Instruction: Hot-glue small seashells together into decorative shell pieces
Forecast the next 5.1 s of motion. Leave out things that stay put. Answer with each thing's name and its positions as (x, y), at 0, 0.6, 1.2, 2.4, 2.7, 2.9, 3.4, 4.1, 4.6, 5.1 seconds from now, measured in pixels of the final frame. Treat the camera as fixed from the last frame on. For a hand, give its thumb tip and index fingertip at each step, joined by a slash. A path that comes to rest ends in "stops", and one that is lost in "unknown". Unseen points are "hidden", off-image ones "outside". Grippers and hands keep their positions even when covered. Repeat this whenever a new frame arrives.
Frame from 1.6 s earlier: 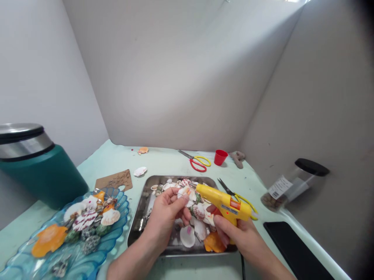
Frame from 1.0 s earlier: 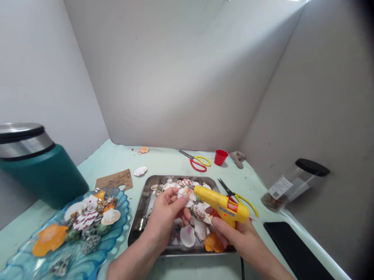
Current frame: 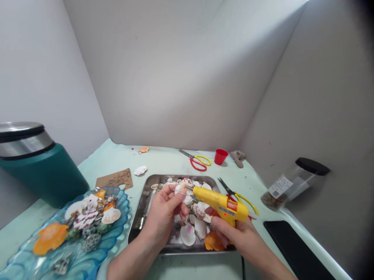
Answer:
yellow hot glue gun: (224, 205) (224, 204) (224, 204) (230, 202) (230, 203) (233, 197) (231, 195) (229, 197) (229, 199) (234, 199)
white seashell piece with orange markings: (183, 194) (186, 194) (184, 194) (195, 205) (196, 206) (198, 208) stops
left hand: (187, 189)/(185, 190) (190, 192)/(186, 193) (186, 192)/(184, 191) (200, 202)/(194, 202) (202, 203)/(199, 200) (205, 206)/(201, 203) (204, 205)/(200, 206) (205, 205)/(201, 208) (203, 203)/(200, 208) (201, 201)/(200, 206)
right hand: (211, 216)/(208, 216) (212, 215)/(207, 215) (212, 215)/(208, 217) (208, 207)/(210, 204) (210, 207)/(209, 203) (212, 203)/(214, 197) (211, 203)/(212, 197) (211, 201)/(211, 198) (212, 203)/(212, 198) (212, 206)/(214, 198)

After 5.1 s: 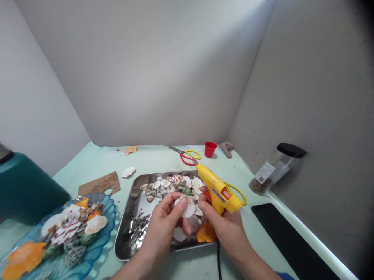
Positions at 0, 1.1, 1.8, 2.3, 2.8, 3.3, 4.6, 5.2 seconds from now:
yellow hot glue gun: (220, 191) (224, 192) (226, 194) (227, 198) (226, 195) (226, 197) (221, 201) (221, 204)
white seashell piece with orange markings: (186, 206) (191, 205) (191, 205) (192, 205) (194, 209) (192, 206) stops
left hand: (187, 197)/(188, 202) (188, 199)/(187, 200) (189, 200)/(190, 203) (187, 200)/(191, 204) (191, 203)/(189, 200) (190, 204)/(191, 203) (192, 202)/(191, 203) (194, 204)/(192, 206)
right hand: (199, 200)/(201, 192) (202, 199)/(205, 190) (204, 202)/(205, 192) (204, 205)/(206, 193) (204, 201)/(207, 192) (203, 204)/(205, 192) (201, 206)/(201, 198) (201, 207)/(200, 201)

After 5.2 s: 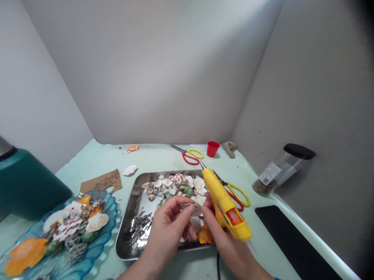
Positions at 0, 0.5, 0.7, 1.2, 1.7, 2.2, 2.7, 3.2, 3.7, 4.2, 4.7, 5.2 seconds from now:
yellow hot glue gun: (226, 205) (225, 208) (225, 207) (226, 196) (223, 193) (223, 194) (222, 196) (222, 195) (223, 193) (227, 191) (224, 193) (224, 193)
left hand: (198, 204)/(195, 207) (196, 204)/(194, 206) (195, 203)/(192, 206) (194, 202)/(193, 204) (193, 200)/(190, 203) (199, 204)/(196, 208) (195, 202)/(197, 210) (196, 203)/(198, 211) (208, 215)/(204, 209) (200, 204)/(197, 209) (200, 204)/(198, 209) (199, 206)/(202, 212)
right hand: (204, 208)/(203, 202) (204, 208)/(205, 204) (203, 208)/(204, 207) (205, 201)/(206, 196) (203, 201)/(204, 197) (203, 201)/(205, 195) (202, 204)/(203, 197) (202, 202)/(203, 196) (204, 200)/(206, 194) stops

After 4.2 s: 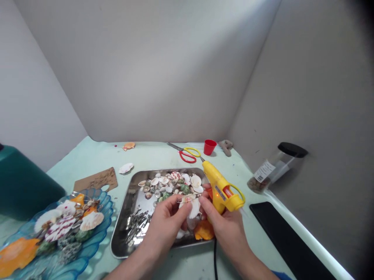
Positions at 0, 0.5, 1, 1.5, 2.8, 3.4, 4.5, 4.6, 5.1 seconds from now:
yellow hot glue gun: (222, 188) (219, 190) (220, 191) (219, 195) (226, 194) (204, 201) stops
white seashell piece with orange markings: (191, 205) (188, 207) (189, 209) (189, 208) (180, 201) (172, 193) stops
left hand: (195, 201)/(193, 206) (196, 201)/(194, 206) (195, 204)/(197, 209) (194, 204)/(198, 206) (186, 192)/(185, 198) (176, 191)/(176, 192) stops
right hand: (200, 196)/(203, 189) (200, 199)/(201, 190) (202, 198)/(202, 190) (200, 200)/(201, 194) (203, 200)/(203, 192) (196, 214)/(192, 208) (195, 215)/(190, 209) (195, 213)/(190, 206) (196, 213)/(189, 203)

